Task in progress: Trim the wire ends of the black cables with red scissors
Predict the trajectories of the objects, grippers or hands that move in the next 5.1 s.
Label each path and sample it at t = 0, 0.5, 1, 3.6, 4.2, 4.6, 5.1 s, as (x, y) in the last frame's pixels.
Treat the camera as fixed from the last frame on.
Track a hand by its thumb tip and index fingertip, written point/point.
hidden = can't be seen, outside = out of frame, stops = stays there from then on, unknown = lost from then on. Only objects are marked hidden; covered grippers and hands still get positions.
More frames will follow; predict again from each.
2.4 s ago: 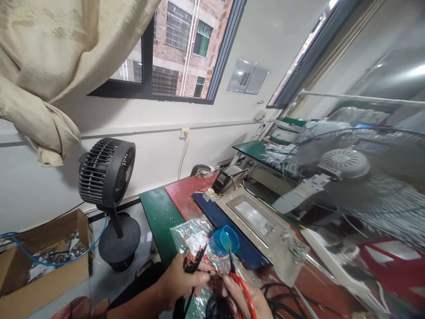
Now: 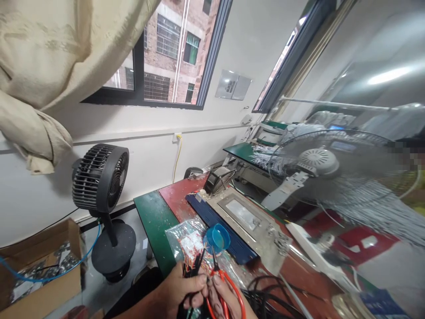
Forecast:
red-handled scissors: (218, 276) (220, 274) (221, 275) (256, 267) (239, 245) (237, 243) (277, 217)
bundle of black cables: (189, 282) (188, 281) (187, 281) (170, 277) (170, 269) (175, 269) (179, 262)
single black cable: (206, 288) (207, 286) (207, 286) (246, 263) (233, 260) (232, 256) (278, 228)
left hand: (207, 275)/(206, 293) (208, 274)/(206, 292) (205, 272)/(204, 291) (189, 255)/(189, 268) (181, 255)/(188, 254) (184, 254)/(188, 256) (184, 253)/(188, 264)
right hand: (213, 274)/(209, 301) (211, 273)/(210, 293) (213, 273)/(212, 298) (224, 270)/(228, 261) (229, 236)/(230, 249) (228, 238)/(229, 249) (266, 208)/(274, 224)

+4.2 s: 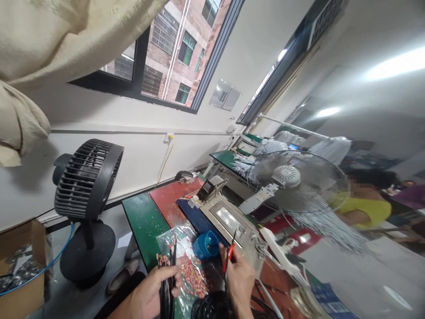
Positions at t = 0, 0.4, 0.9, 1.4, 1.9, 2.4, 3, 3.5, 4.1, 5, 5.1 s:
red-handled scissors: (230, 253) (228, 250) (267, 228) (253, 224) (253, 225) (252, 224) (252, 224) (253, 224) (255, 225) (260, 240) (245, 250)
bundle of black cables: (166, 282) (170, 280) (175, 273) (179, 270) (181, 269) (181, 269) (181, 269) (180, 269) (181, 268) (180, 271) (178, 272)
single black cable: (225, 268) (223, 263) (267, 238) (254, 238) (253, 238) (253, 238) (253, 238) (253, 239) (254, 238) (264, 244) (249, 258)
left hand: (179, 266)/(184, 264) (180, 265)/(183, 265) (180, 264)/(183, 275) (184, 266)/(188, 275) (186, 265)/(186, 278) (187, 265)/(185, 280) (187, 265)/(182, 283) (185, 266)/(188, 275) (186, 266)/(183, 281) stops
right hand: (222, 245)/(221, 256) (221, 246)/(220, 256) (259, 220)/(262, 234) (248, 219)/(247, 228) (246, 219)/(245, 229) (246, 219)/(245, 226) (246, 219)/(245, 228) (247, 219)/(245, 228) (247, 220)/(245, 227) (245, 230)/(243, 234) (232, 240)/(231, 243)

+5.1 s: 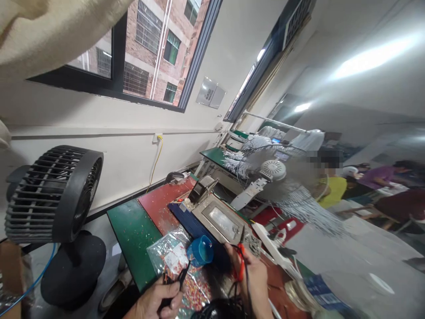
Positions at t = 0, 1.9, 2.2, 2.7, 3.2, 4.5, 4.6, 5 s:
red-handled scissors: (240, 255) (210, 296) (216, 291) (215, 296) (213, 299) (199, 311) stops
bundle of black cables: (171, 290) (173, 316) (164, 313) (175, 311) outside (162, 295) (164, 295) (165, 295)
single black cable: hidden hidden (183, 311) outside outside (178, 304) (179, 305) (180, 308)
left hand: (178, 281)/(176, 299) (188, 317)/outside (179, 301)/(180, 314) (197, 308)/(193, 310) (198, 314)/outside (182, 283)/(180, 283) (186, 286)/(184, 290) (189, 287)/(185, 287)
right hand: (226, 246)/(226, 248) (195, 298)/(195, 305) (202, 293)/(201, 302) (197, 306)/outside outside/(192, 314) unknown

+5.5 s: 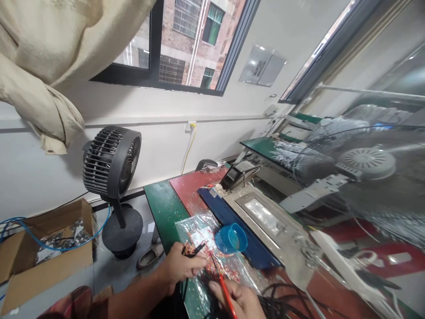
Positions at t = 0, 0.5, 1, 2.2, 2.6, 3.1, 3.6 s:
red-handled scissors: (227, 280) (236, 275) (231, 280) (233, 274) stops
bundle of black cables: (189, 260) (195, 274) (197, 280) (195, 277) stops
single black cable: (204, 274) (217, 290) (216, 296) (215, 288) (214, 289) (212, 286) (212, 287)
left hand: (210, 261)/(206, 264) (218, 282)/(216, 281) (221, 285)/(216, 290) (214, 275)/(210, 289) (216, 279)/(211, 293) (211, 270)/(209, 284) (213, 274)/(210, 281)

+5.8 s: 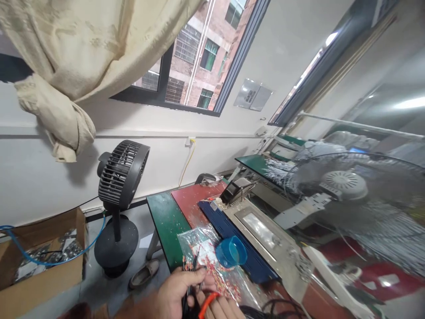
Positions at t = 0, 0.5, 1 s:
bundle of black cables: (188, 284) (188, 277) (196, 273)
single black cable: (199, 292) (227, 280) (255, 269)
left hand: (206, 268)/(209, 280) (201, 259)/(205, 275) (205, 259)/(209, 265)

